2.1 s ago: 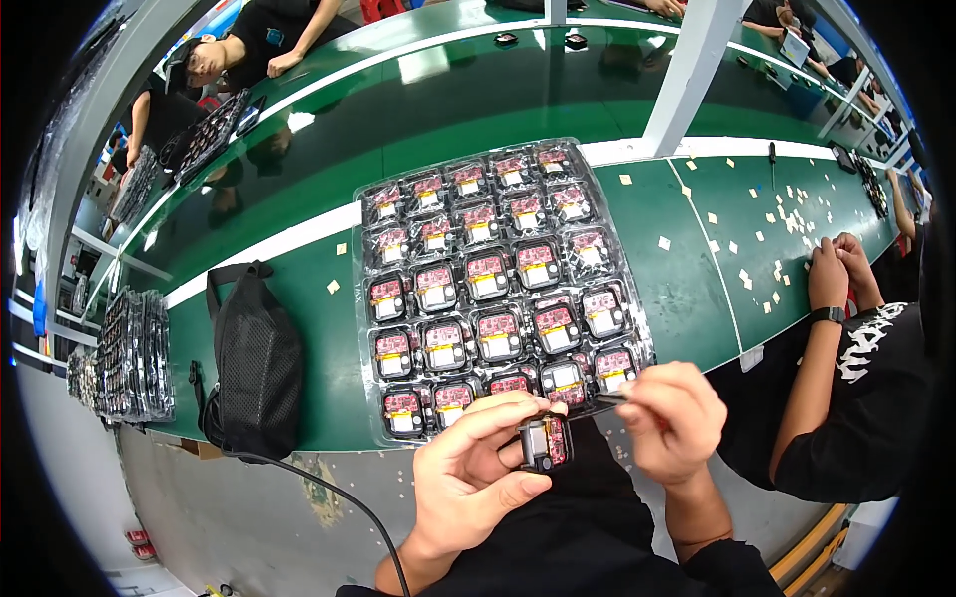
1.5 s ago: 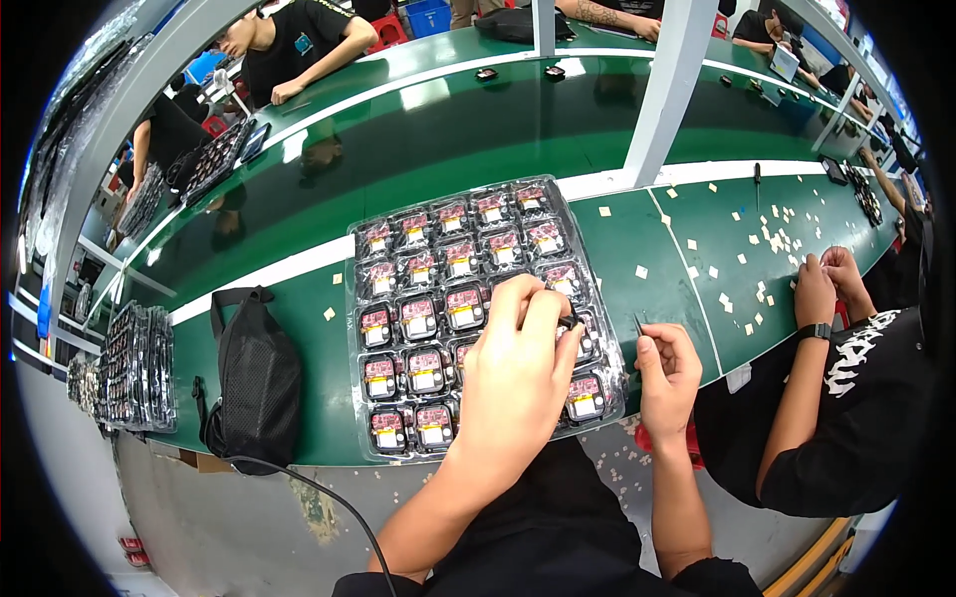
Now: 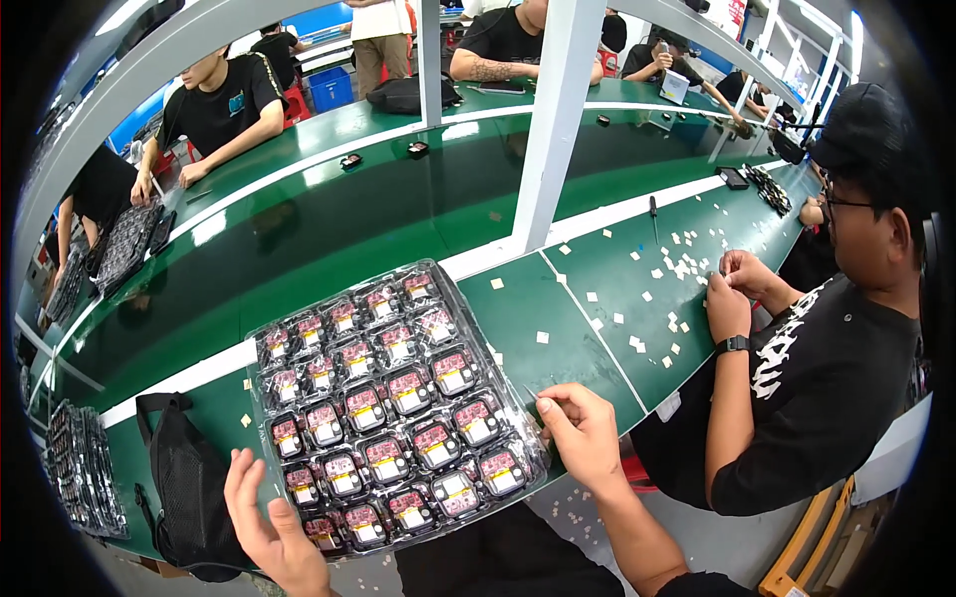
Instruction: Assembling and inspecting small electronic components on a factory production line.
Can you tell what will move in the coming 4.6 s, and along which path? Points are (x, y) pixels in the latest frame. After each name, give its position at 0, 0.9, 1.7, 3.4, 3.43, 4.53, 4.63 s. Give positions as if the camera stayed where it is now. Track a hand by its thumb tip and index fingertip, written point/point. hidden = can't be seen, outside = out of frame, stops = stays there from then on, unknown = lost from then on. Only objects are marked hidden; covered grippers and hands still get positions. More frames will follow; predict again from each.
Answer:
small black module with red circuit board: hidden hidden hidden hidden hidden (484, 571) (461, 577)
left hand: (274, 494)/(259, 461) (261, 506)/(276, 473) (264, 505)/(279, 475) (244, 519)/(268, 479) (241, 519)/(265, 479) outside outside/(463, 594)
right hand: (541, 404)/(540, 402) (539, 396)/(541, 391) (537, 395)/(539, 390) (530, 400)/(533, 392) (529, 399)/(531, 392) (492, 588)/(498, 527) outside/(451, 561)

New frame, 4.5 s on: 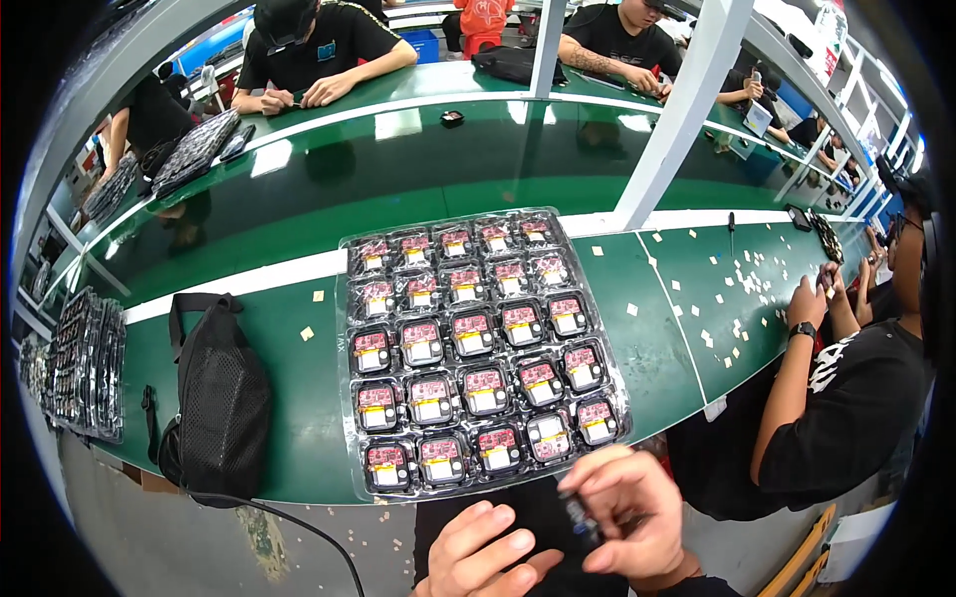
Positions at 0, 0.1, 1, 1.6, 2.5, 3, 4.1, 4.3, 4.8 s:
small black module with red circuit board: (581, 518) (545, 528) (487, 524) (498, 523) (497, 513) stops
left hand: (551, 557)/(535, 560) (546, 555)/(551, 545) (491, 572)/(475, 479) (509, 560)/(486, 480) (510, 544)/(482, 468) (508, 542)/(481, 468) (515, 539)/(482, 467) stops
right hand: (585, 538)/(605, 469) (530, 575)/(540, 508) (529, 506)/(534, 495) (532, 496)/(535, 488) (537, 493)/(533, 482) stops

